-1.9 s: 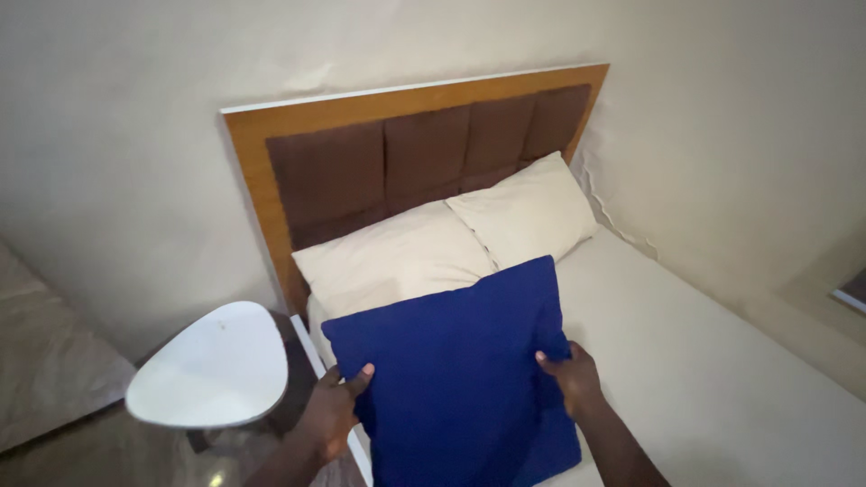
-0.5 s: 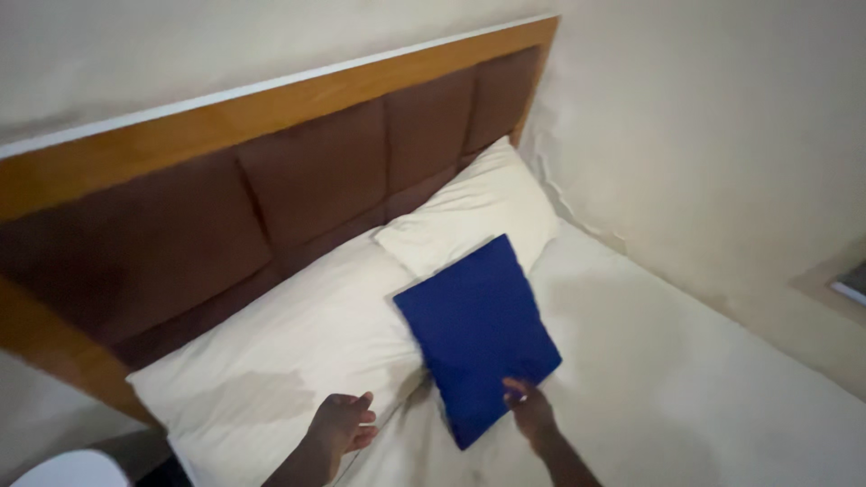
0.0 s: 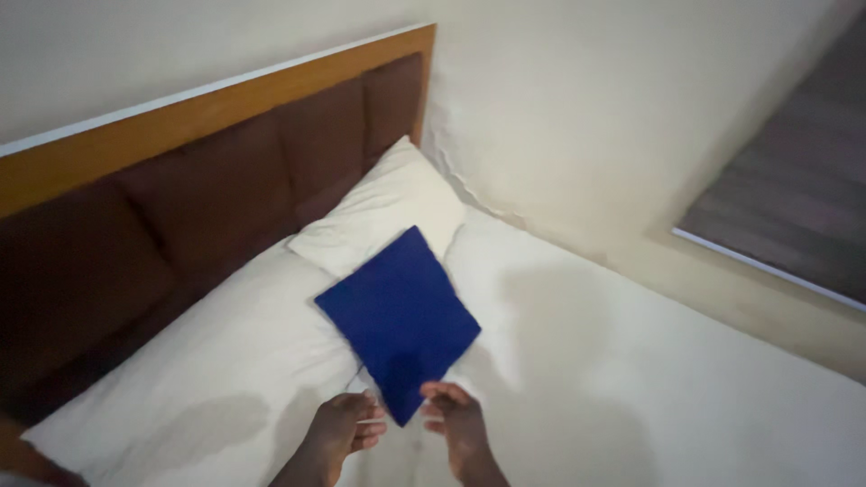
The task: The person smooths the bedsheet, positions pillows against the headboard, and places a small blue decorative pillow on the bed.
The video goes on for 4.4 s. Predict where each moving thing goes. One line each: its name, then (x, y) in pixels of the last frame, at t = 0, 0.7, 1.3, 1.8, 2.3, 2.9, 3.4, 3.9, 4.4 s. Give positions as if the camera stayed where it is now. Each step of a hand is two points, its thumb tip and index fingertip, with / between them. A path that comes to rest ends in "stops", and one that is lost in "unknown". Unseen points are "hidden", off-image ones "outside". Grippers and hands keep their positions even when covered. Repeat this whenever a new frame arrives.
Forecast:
left hand: (368, 398)/(373, 405) (381, 450)/(392, 468) outside outside outside outside outside outside outside
right hand: (436, 397)/(429, 390) outside outside outside outside outside unknown

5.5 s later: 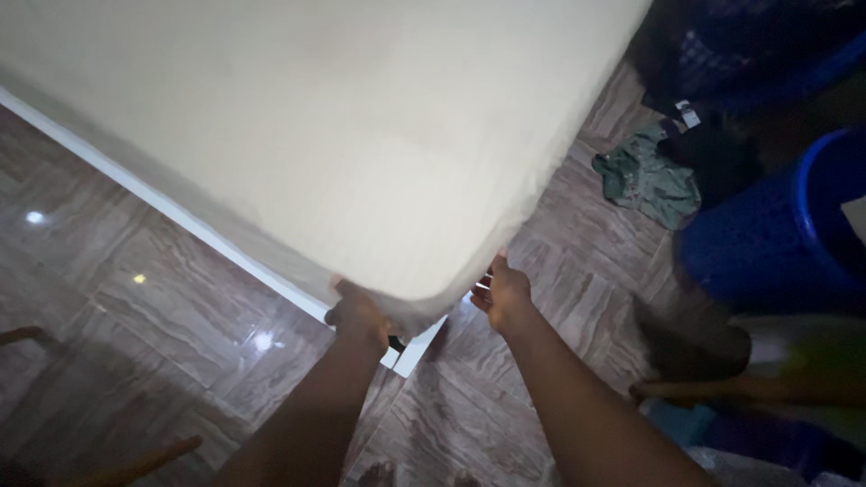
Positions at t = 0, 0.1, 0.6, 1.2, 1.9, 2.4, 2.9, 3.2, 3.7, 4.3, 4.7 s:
cream bedsheet: (352, 115) (347, 127) (339, 132) (340, 140) (315, 128) (315, 94) (313, 93) (298, 77) (280, 100) (288, 110) (307, 113)
left hand: (351, 278)/(351, 317) (347, 287)/(344, 320) (330, 320)/(329, 322) (316, 328)/(325, 325) (263, 330)/(309, 317) (313, 325)/(325, 341) (334, 341)/(328, 349) (343, 338)/(319, 345) (310, 306)/(286, 290) (400, 260)/(391, 239) (442, 312)/(456, 237)
right hand: (497, 253)/(480, 271) (493, 247)/(480, 260) (493, 267)/(491, 270) (488, 304)/(483, 302) (480, 295)/(461, 297) (469, 306)/(462, 305) (461, 314)/(481, 318) (454, 315)/(474, 311) (446, 269)/(471, 239) (505, 256)/(510, 245) (480, 290)/(474, 285)

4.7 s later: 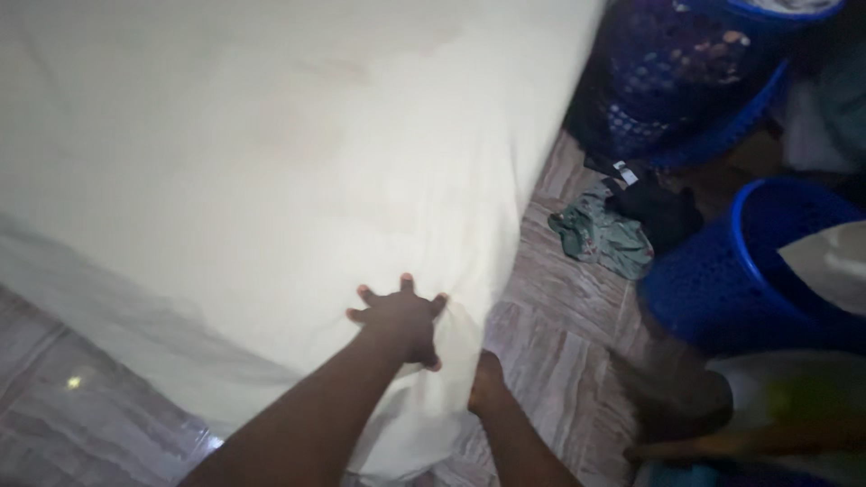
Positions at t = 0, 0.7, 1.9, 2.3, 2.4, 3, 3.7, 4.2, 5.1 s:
cream bedsheet: (291, 183) (271, 180) (319, 225) (324, 222) (321, 224) (330, 218) (320, 193) (327, 201) (304, 199)
left hand: (436, 372)/(443, 293) (433, 383)/(445, 299) (417, 440)/(410, 405) (424, 440)/(417, 404) (429, 440)/(421, 403) (398, 405)/(393, 373) (423, 413)/(413, 380) (414, 411)/(403, 383) (407, 415)/(394, 387)
right hand: (469, 349)/(462, 345) (427, 412)/(418, 385) (424, 440)/(420, 390) (416, 419)/(409, 383) (409, 394)/(405, 362) (418, 405)/(414, 371) (390, 373)/(387, 341) (450, 423)/(439, 384) (408, 402)/(393, 369)

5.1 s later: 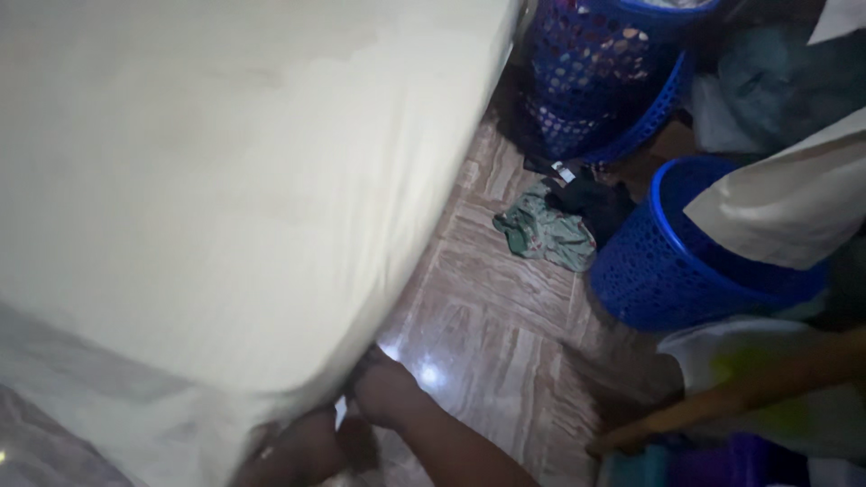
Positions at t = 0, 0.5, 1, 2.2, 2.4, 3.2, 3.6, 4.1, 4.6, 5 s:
cream bedsheet: (230, 203) (221, 202) (230, 187) (176, 197) (169, 198) (173, 189) (189, 205) (203, 200) (203, 199) (208, 180)
left hand: (357, 425)/(345, 399) (358, 439)/(349, 417) (369, 452)/(371, 416) (226, 428)/(239, 416) (219, 434)/(236, 422) outside/(238, 459) (243, 480)/(266, 434) (278, 455)/(278, 418) (310, 472)/(312, 429) (304, 468)/(311, 419)
right hand: (355, 410)/(339, 376) (389, 392)/(379, 365) (358, 427)/(355, 418) (226, 357)/(220, 285) (216, 390)/(187, 319) (211, 376)/(199, 364) (214, 378)/(200, 365) (267, 307)/(278, 254) (229, 393)/(220, 309) (262, 392)/(218, 337)

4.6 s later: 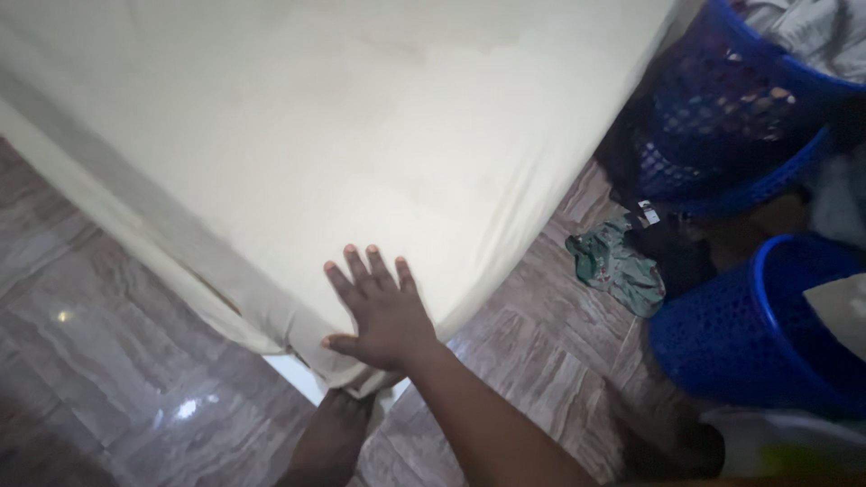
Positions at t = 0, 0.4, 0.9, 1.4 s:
cream bedsheet: (332, 156) (340, 138) (346, 161) (353, 154)
left hand: (358, 430)/(367, 392) (353, 424)/(367, 382) (259, 345)/(273, 313) (294, 336)/(293, 312)
right hand: (324, 343)/(330, 264) (348, 349)/(324, 289) (407, 216)/(450, 187) (265, 342)/(248, 296)

